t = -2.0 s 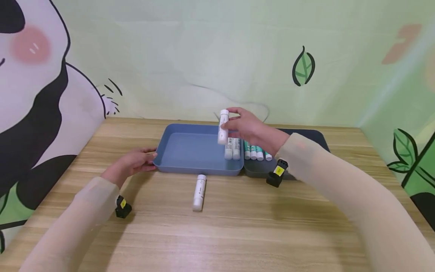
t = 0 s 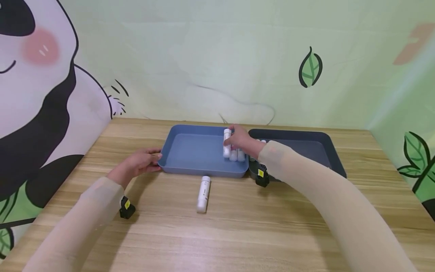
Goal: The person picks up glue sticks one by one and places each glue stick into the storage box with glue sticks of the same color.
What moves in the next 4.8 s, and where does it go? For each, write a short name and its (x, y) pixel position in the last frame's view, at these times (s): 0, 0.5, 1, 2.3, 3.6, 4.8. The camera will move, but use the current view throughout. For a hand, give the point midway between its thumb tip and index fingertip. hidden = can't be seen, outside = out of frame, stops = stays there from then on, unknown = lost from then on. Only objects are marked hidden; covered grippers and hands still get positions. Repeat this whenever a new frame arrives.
right hand: (223, 136) (221, 139) (221, 139) (225, 123) (221, 169) (208, 181)

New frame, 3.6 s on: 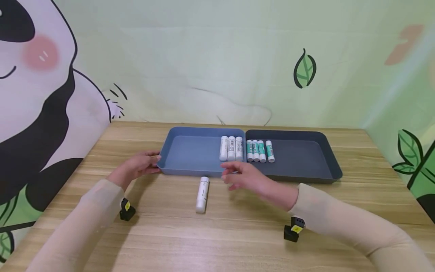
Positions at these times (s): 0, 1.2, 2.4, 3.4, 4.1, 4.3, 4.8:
white glue stick: (203, 195) (203, 195) (205, 196) (201, 186) (209, 154) (212, 147) (217, 147)
right hand: (219, 169) (207, 182) (203, 184) (200, 173) (208, 144) (210, 138) (215, 139)

